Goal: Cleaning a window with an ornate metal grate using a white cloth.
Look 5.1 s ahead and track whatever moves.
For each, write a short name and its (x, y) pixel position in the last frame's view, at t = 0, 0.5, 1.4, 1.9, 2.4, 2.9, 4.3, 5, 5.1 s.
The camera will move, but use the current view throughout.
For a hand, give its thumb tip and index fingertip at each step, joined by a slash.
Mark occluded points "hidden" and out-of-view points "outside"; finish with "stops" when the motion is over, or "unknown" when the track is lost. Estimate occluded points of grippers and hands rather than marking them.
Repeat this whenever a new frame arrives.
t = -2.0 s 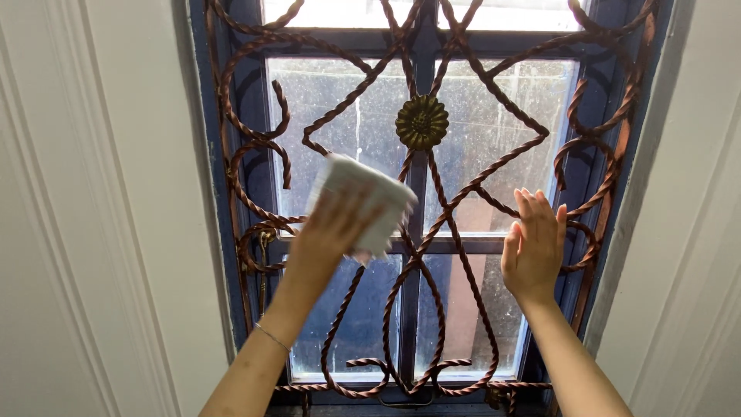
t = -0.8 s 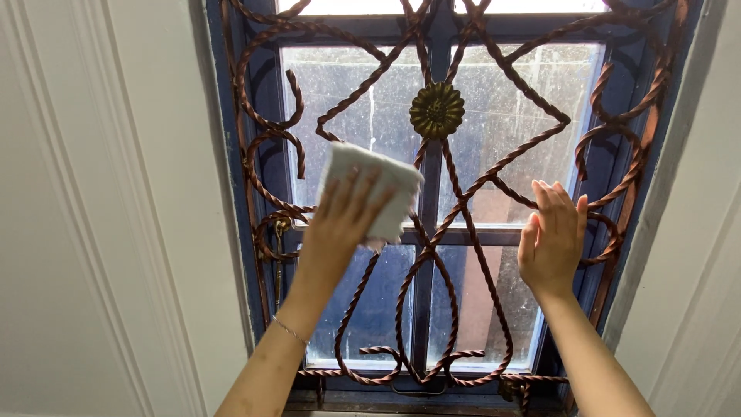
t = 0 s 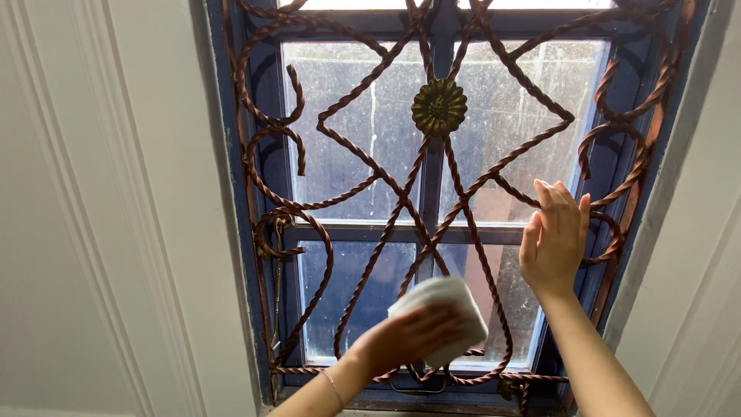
white cleaning cloth: (440, 320) (369, 188) (422, 262) (423, 255) (431, 367) (359, 163) (335, 167) (411, 284) (419, 297)
left hand: (438, 334)/(473, 324) (362, 217)/(396, 184) (419, 266)/(456, 258) (402, 271)/(453, 265) (437, 401)/(469, 396) (363, 194)/(384, 154) (358, 197)/(361, 150) unknown

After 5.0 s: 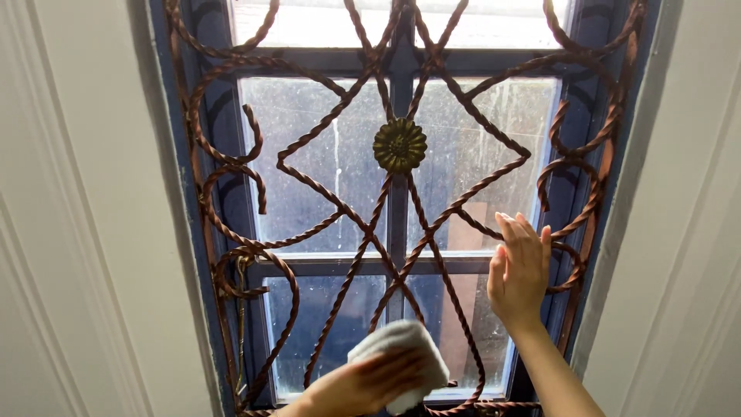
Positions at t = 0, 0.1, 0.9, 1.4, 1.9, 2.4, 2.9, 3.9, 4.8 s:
white cleaning cloth: (385, 312) (394, 325) (411, 306) (348, 241) (313, 211) (408, 344) (294, 195) (343, 240) (390, 298)

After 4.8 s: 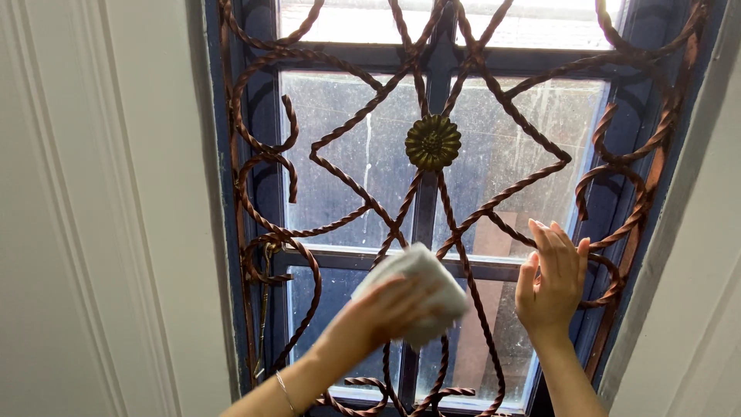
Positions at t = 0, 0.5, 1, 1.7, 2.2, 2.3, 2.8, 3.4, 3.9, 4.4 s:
white cleaning cloth: (413, 295) (288, 179) (419, 323) (310, 182) (431, 340) (430, 342) (312, 185) (423, 333) (369, 215) (353, 205)
left hand: (388, 313)/(443, 301) (287, 206)/(313, 165) (398, 345)/(445, 336) (311, 210)/(331, 169) (415, 348)/(453, 326) (408, 331)/(448, 310) (309, 215)/(335, 175) (404, 348)/(444, 352) (352, 231)/(394, 216) (337, 220)/(372, 199)

